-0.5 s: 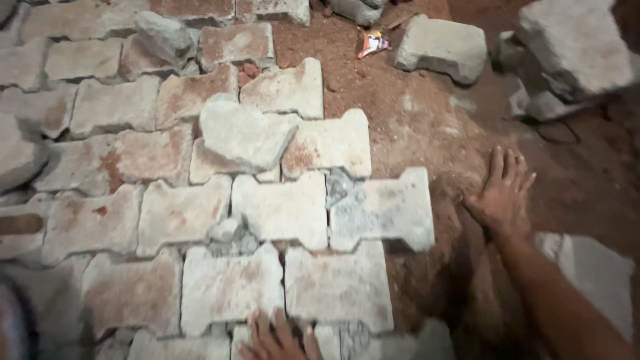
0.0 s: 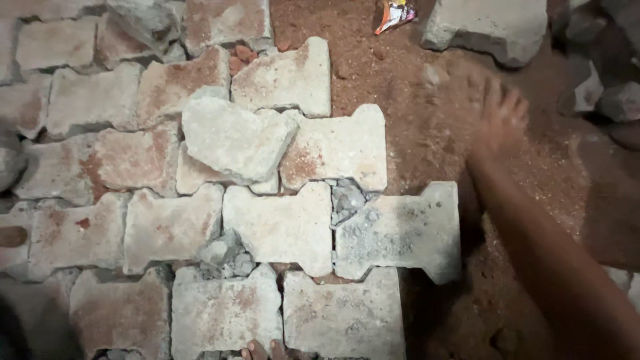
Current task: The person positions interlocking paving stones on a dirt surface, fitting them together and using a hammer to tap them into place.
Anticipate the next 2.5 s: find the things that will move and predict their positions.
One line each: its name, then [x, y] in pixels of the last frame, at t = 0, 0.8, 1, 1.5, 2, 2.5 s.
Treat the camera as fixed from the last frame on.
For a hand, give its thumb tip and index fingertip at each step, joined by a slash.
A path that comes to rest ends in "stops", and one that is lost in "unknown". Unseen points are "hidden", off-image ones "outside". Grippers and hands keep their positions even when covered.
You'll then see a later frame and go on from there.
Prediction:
left hand: [302, 347]/[281, 332] [307, 354]/[275, 333] [306, 353]/[276, 335] outside/[277, 339] outside outside
right hand: [475, 108]/[494, 82] [455, 313]/[457, 272] [478, 302]/[479, 256] [436, 293]/[457, 268] [472, 354]/[474, 330] outside

